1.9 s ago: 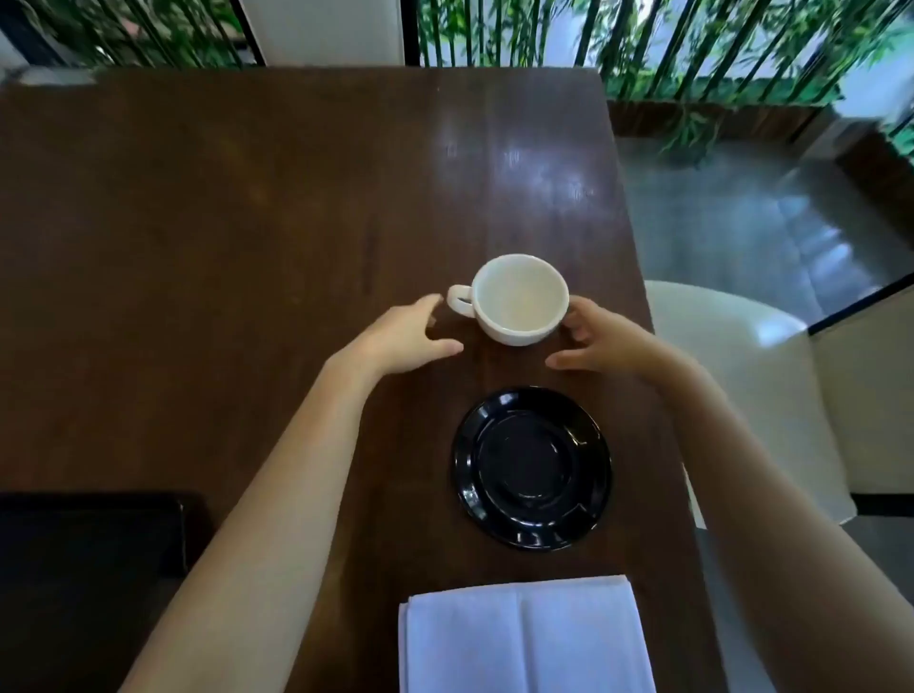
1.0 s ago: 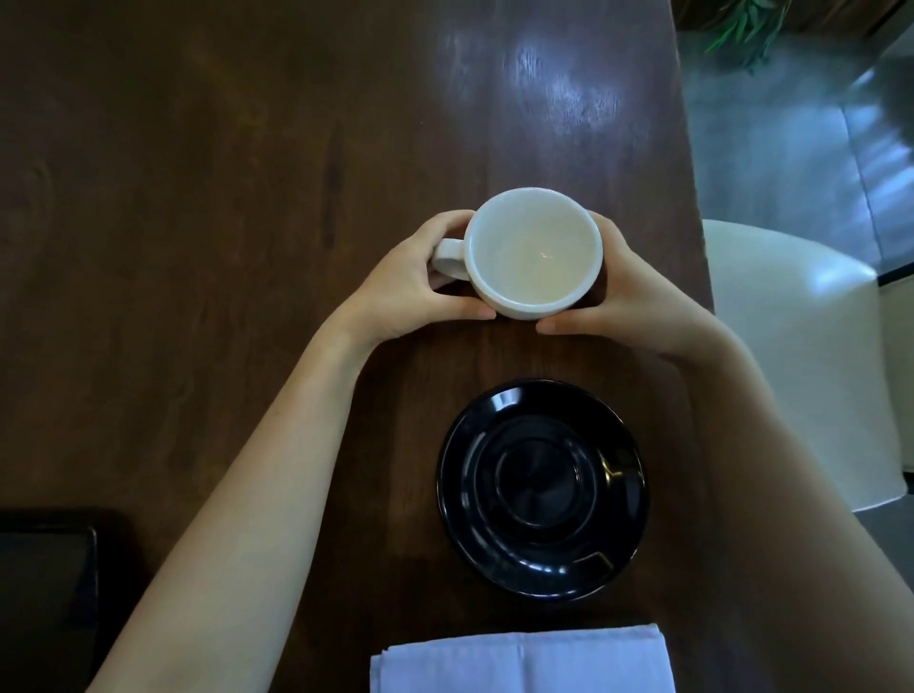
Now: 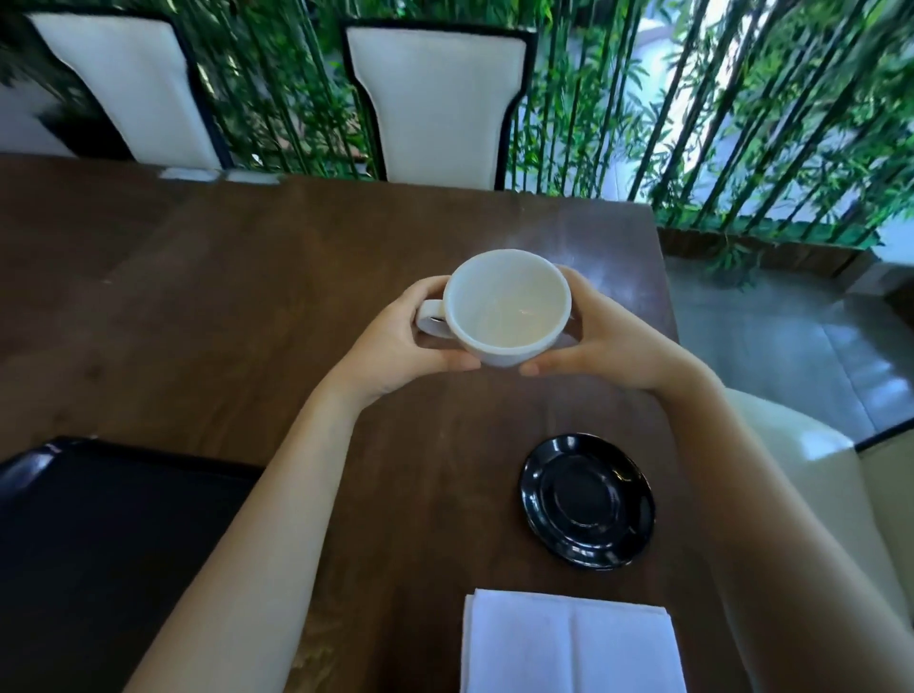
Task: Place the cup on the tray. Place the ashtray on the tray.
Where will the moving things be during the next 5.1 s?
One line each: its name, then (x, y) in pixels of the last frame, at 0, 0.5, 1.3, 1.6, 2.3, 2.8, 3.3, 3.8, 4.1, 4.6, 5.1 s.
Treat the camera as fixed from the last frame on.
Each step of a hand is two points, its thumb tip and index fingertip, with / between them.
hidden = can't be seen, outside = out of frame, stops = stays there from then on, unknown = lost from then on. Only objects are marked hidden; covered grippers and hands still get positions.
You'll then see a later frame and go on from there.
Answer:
white ceramic cup: (506, 306) (193, 390) outside (54, 505) (92, 500) stops
left hand: (484, 358)/(467, 282) (164, 473)/(138, 374) outside (29, 561)/(13, 498) (64, 557)/(51, 495) (50, 558)/(40, 491) (6, 553)/(13, 475) (173, 437)/(184, 377) (373, 407)/(371, 359) (540, 433)/(532, 392) (553, 488)/(553, 439)
right hand: (519, 374)/(521, 269) (214, 476)/(186, 342) outside (59, 560)/(55, 473) (100, 550)/(94, 469) (107, 548)/(107, 469) (141, 503)/(158, 435) (281, 433)/(303, 369) (475, 433)/(484, 383) (616, 469)/(621, 424) (621, 520)/(626, 452)

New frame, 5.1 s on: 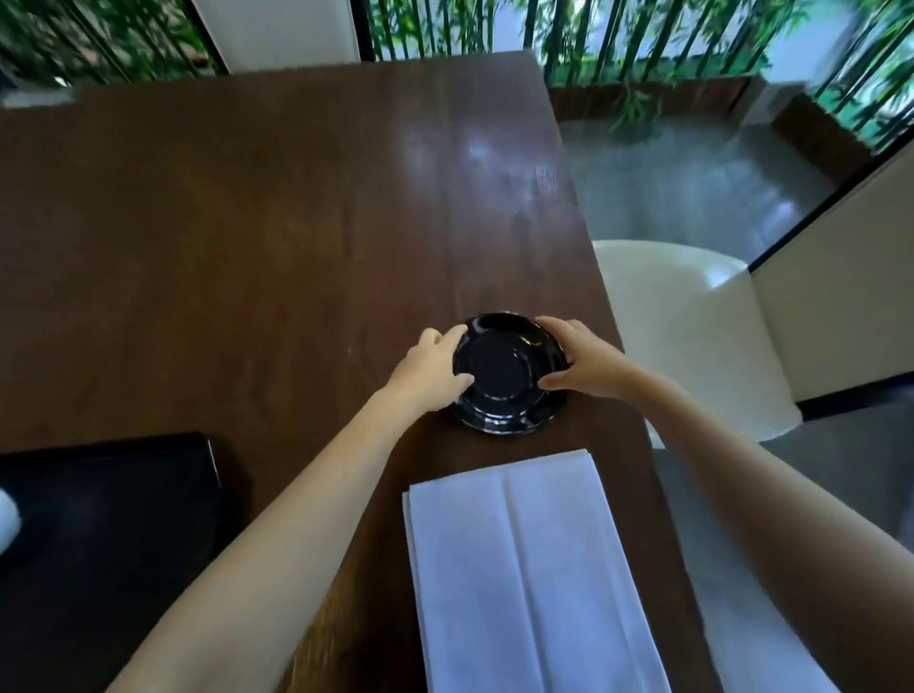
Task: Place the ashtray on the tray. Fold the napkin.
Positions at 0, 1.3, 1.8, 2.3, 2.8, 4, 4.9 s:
round black ashtray dish: (504, 373) (392, 394) (170, 500) (69, 555) (90, 545) (86, 560) (86, 560)
left hand: (470, 373)/(463, 326) (335, 411)/(332, 346) (111, 529)/(91, 456) (9, 603)/outside (16, 587)/(5, 529) (58, 535)/(52, 480) (395, 425)/(387, 347)
right hand: (538, 384)/(535, 319) (457, 386)/(425, 317) (258, 460)/(208, 397) (148, 507)/(92, 461) (166, 491)/(128, 447) (164, 503)/(159, 434) (470, 425)/(456, 369)

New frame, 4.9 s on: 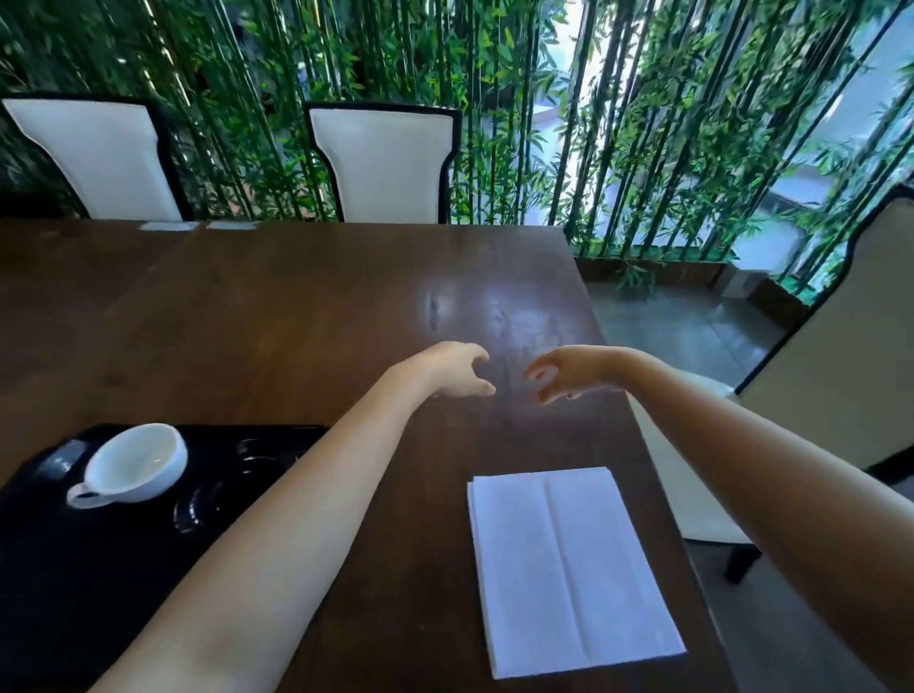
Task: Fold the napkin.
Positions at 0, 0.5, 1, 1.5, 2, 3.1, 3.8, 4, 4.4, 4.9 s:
white cloth napkin: (567, 564) (567, 564) (559, 565) (548, 551) (558, 509) (544, 469) stops
left hand: (495, 385)/(487, 350) (541, 448)/(531, 417) (499, 489)/(503, 462) (649, 586)/(586, 522) (534, 608)/(541, 584) (469, 444)/(472, 446) (507, 462)/(492, 435) (506, 461)/(490, 433) (506, 461)/(484, 432) (499, 461)/(478, 433)
right hand: (535, 400)/(523, 376) (597, 460)/(582, 433) (597, 490)/(590, 467) (620, 501)/(620, 487) (650, 569)/(634, 536) (597, 430)/(594, 433) (517, 467)/(510, 437) (531, 466)/(527, 432) (570, 454)/(565, 424) (577, 449)/(572, 422)

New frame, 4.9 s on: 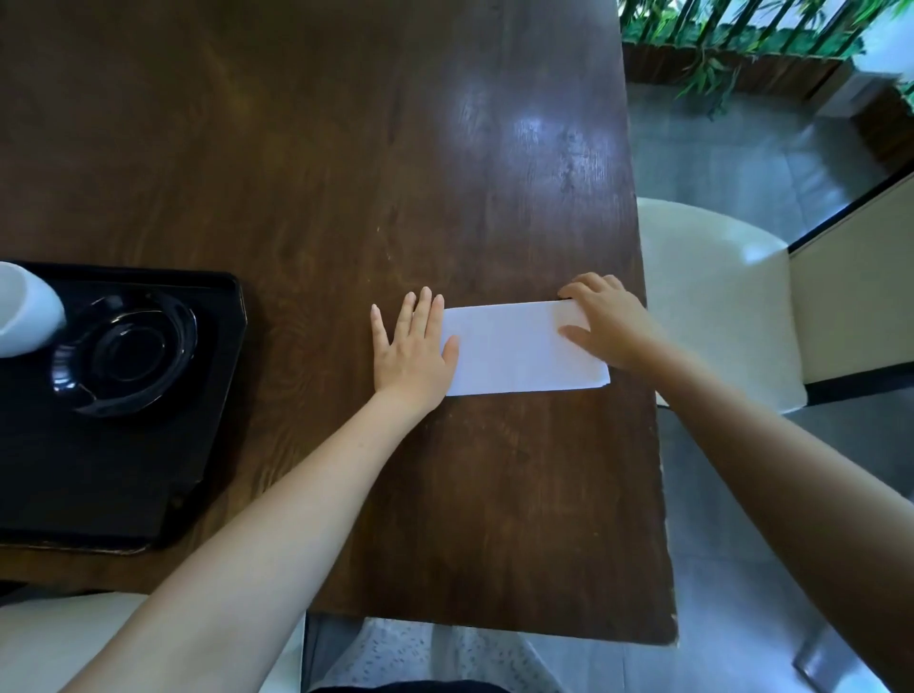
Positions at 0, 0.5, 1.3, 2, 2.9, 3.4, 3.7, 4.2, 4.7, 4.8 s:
white cloth napkin: (510, 347) (521, 346) (607, 199) (503, 386) (509, 366) stops
left hand: (454, 332)/(434, 293) (521, 318)/(531, 268) (592, 89)/(610, 60) (449, 442)/(474, 426) (481, 318)/(483, 307) (473, 311)/(476, 312) (470, 310)/(474, 305) (492, 356)/(492, 311) (493, 386)/(495, 319) (483, 405)/(504, 344)
right hand: (559, 322)/(561, 286) (572, 310)/(570, 296) (661, 107)/(698, 111) (536, 463)/(530, 446) (543, 331)/(545, 322) (544, 325)/(542, 325) (550, 324)/(544, 318) (504, 363)/(513, 312) (509, 408)/(529, 321) (512, 415)/(526, 321)

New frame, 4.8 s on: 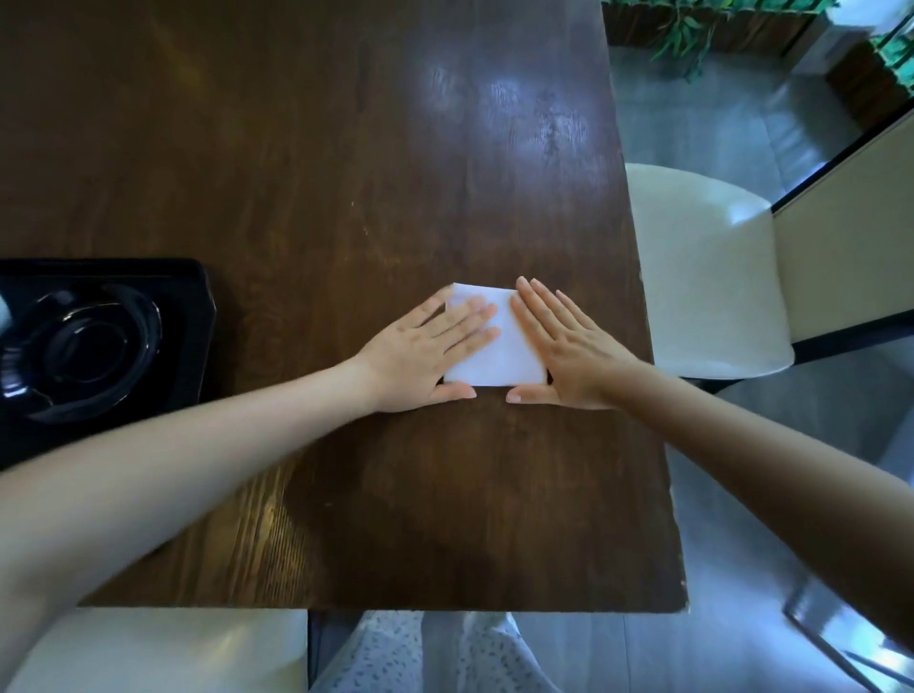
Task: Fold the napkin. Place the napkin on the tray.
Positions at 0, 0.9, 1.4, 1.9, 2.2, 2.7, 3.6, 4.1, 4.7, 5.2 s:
white cloth napkin: (494, 336) (508, 307) outside outside outside outside outside outside outside outside
left hand: (476, 383)/(493, 318) (456, 291)/(479, 300) outside unknown
right hand: (505, 391)/(515, 293) (550, 313)/(539, 310) outside outside unknown

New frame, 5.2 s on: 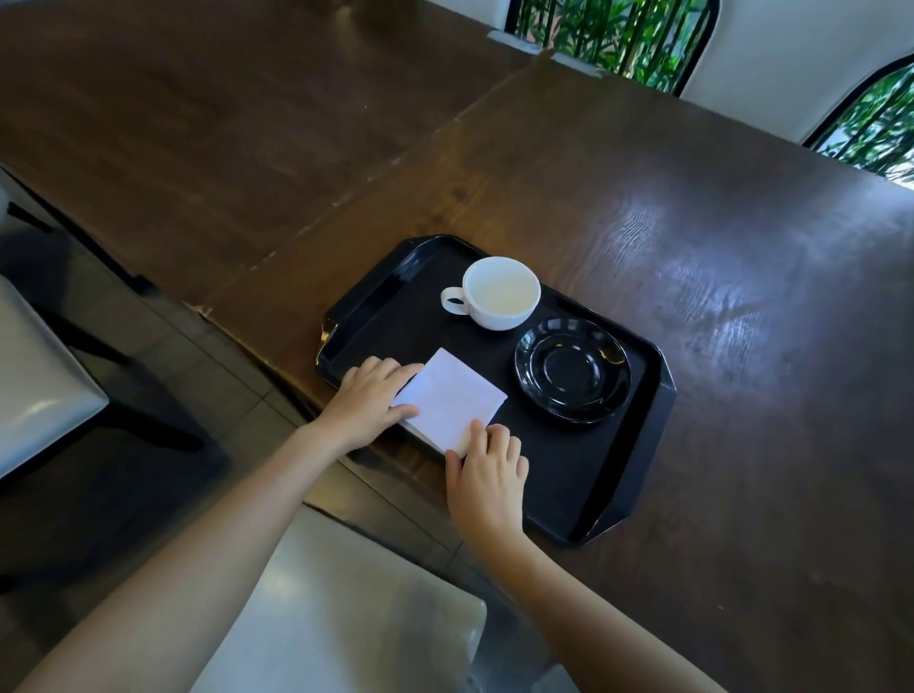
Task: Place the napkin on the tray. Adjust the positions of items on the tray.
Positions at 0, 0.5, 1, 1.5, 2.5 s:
white ceramic cup: (500, 293) (500, 293) (500, 293) (496, 287) (482, 271)
left hand: (416, 400)/(416, 358) (514, 363)/(504, 337) (524, 355)/(515, 335) (483, 304)/(467, 292) (511, 347)/(503, 316)
right hand: (455, 445)/(481, 418) (632, 373)/(636, 359) (630, 366)/(617, 351) (517, 311)/(519, 264) (572, 388)/(607, 317)

